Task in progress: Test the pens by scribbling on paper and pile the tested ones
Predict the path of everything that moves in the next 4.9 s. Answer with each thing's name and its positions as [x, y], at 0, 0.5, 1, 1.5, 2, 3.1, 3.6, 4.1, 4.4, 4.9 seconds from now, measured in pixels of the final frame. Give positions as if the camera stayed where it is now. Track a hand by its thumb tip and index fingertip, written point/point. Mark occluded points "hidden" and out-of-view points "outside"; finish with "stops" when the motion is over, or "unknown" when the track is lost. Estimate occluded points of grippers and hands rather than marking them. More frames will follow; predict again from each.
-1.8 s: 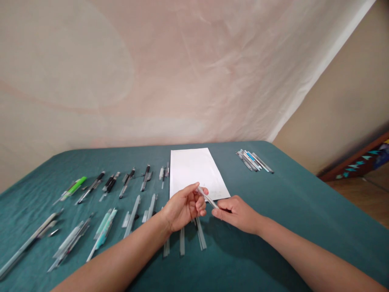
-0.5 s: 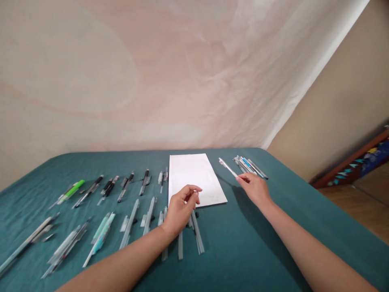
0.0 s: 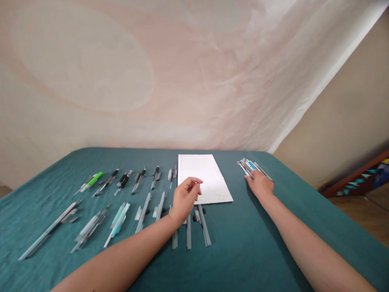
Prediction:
frosted clear pen barrel: [204, 225] [204, 225] [215, 230] [220, 223] [223, 221] [192, 190] [193, 190] [198, 193] [209, 203] [208, 201]
thin ink refill: [207, 229] [207, 229] [218, 231] hidden hidden [212, 204] [211, 204] [206, 198] hidden hidden
small black pen end plug: [204, 211] [204, 211] [204, 211] [204, 211] [204, 211] [204, 211] [204, 211] [204, 211] [204, 211] [211, 207]
left hand: [199, 187]/[202, 184] [197, 201]/[199, 204] [199, 219]/[199, 216] [206, 210]/[206, 204] [194, 205]/[196, 206] [186, 181]/[187, 182] [187, 181]/[188, 183] [193, 188]/[195, 188] [199, 193]/[202, 194] [199, 190]/[200, 193]
right hand: [249, 176]/[251, 176] [212, 210]/[204, 211] [211, 215]/[205, 216] [219, 220]/[225, 220] [229, 224]/[231, 226] [229, 219]/[229, 220] [227, 217]/[227, 219] [224, 212]/[221, 206] [223, 219]/[225, 209] [224, 211]/[222, 218]

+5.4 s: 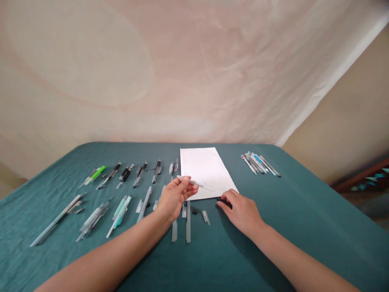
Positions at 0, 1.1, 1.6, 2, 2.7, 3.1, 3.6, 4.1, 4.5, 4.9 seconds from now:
frosted clear pen barrel: [192, 182] [199, 187] [201, 190] [202, 191] [203, 192] stops
left hand: [189, 179]/[189, 180] [195, 182]/[194, 183] [196, 184]/[196, 187] [198, 186]/[197, 189] stops

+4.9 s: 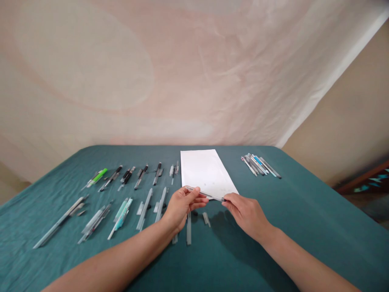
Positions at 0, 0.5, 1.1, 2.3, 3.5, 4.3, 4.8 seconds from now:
frosted clear pen barrel: [205, 194] [205, 195] [206, 195] [207, 196] [240, 190] [246, 186] [250, 191]
small black pen end plug: [224, 200] [224, 199] hidden hidden [249, 206] [258, 198] [267, 192]
left hand: [199, 188]/[199, 193] [200, 189]/[199, 193] [200, 188]/[199, 192] [202, 191]/[201, 195] [215, 220]/[215, 208] [216, 220]/[216, 206] [227, 221]/[222, 200]
right hand: [225, 204]/[225, 205] [227, 203]/[225, 207] [226, 204]/[225, 210] [229, 197]/[230, 210] [240, 194]/[231, 192] [242, 187]/[235, 179] [237, 185]/[235, 190]

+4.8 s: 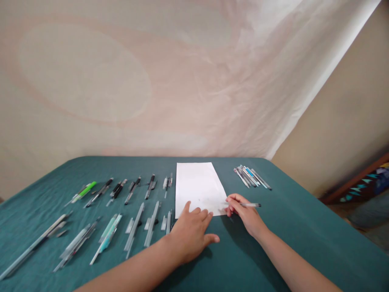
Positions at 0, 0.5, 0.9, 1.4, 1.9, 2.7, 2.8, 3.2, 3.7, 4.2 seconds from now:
small black pen end plug: [260, 205] [265, 199] [261, 203] [264, 207] [256, 203] [257, 203] [257, 203] [257, 201] [261, 201] [260, 213]
left hand: [222, 238]/[216, 215] [234, 238]/[225, 213] [233, 234]/[226, 210] [232, 234]/[227, 211] [233, 236]/[227, 211] [233, 236]/[227, 211] [232, 236]/[227, 211] [231, 235]/[227, 211] [231, 236]/[226, 211] [200, 218]/[205, 218]
right hand: [231, 199]/[229, 204] [233, 200]/[232, 202] [231, 203]/[233, 208] [233, 205]/[231, 207] [231, 204]/[232, 209] [231, 205]/[232, 210] [232, 205]/[232, 210] [231, 205]/[233, 210] [233, 201]/[233, 206] [235, 201]/[230, 199]

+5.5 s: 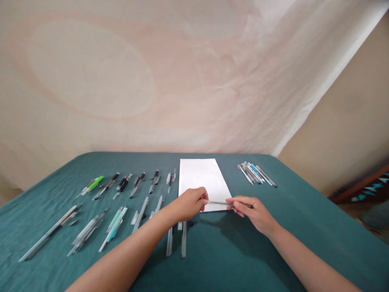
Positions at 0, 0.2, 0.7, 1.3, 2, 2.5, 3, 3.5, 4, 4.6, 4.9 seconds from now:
white paper sheet: [202, 182] [202, 182] [202, 182] [202, 182] [202, 182] [202, 182] [205, 183] [204, 181] [190, 173] [170, 193] [167, 194]
frosted clear pen barrel: [230, 204] [227, 204] [226, 201] [225, 197] [272, 174] [266, 175] [266, 175] [270, 177] stops
frosted clear pen cap: [206, 202] [210, 200] [213, 198] [209, 190] [266, 166] [260, 169] [260, 169] hidden hidden hidden hidden
left hand: [205, 201]/[207, 204] [210, 200]/[210, 201] [215, 197]/[226, 203] [209, 184]/[211, 190] [203, 180]/[205, 180] [211, 211]/[213, 186] [212, 218]/[215, 191] [209, 207]/[216, 194] [184, 189]/[199, 182] [166, 235]/[177, 217] [171, 233]/[182, 228]
right hand: [235, 204]/[227, 202] [232, 206]/[225, 204] [233, 206]/[225, 207] [233, 203]/[225, 199] [278, 180]/[277, 181] [277, 181]/[275, 181] [277, 182]/[274, 182] [240, 184]/[235, 180] [236, 187]/[230, 186] [219, 179]/[222, 176] [217, 179]/[219, 177]

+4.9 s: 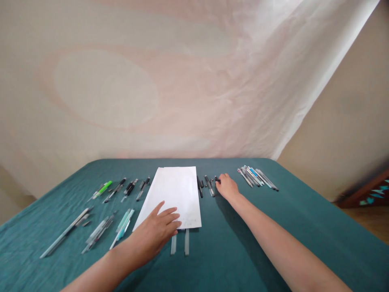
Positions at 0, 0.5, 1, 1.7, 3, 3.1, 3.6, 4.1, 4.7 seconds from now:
clear pen barrel with black grip: [218, 181] [222, 204] [224, 205] [229, 203] [204, 214] [203, 221] [212, 243] [213, 243] [213, 247]
black ink refill: hidden hidden [214, 203] [218, 208] [212, 220] [212, 214] [233, 199] [232, 202] [232, 205]
right hand: [218, 182]/[220, 181] [226, 207]/[225, 207] [227, 206]/[224, 205] [229, 213]/[229, 216] [214, 229]/[218, 232] [215, 222]/[218, 231] [231, 199]/[228, 205] [231, 201]/[229, 208] [230, 205]/[229, 211]

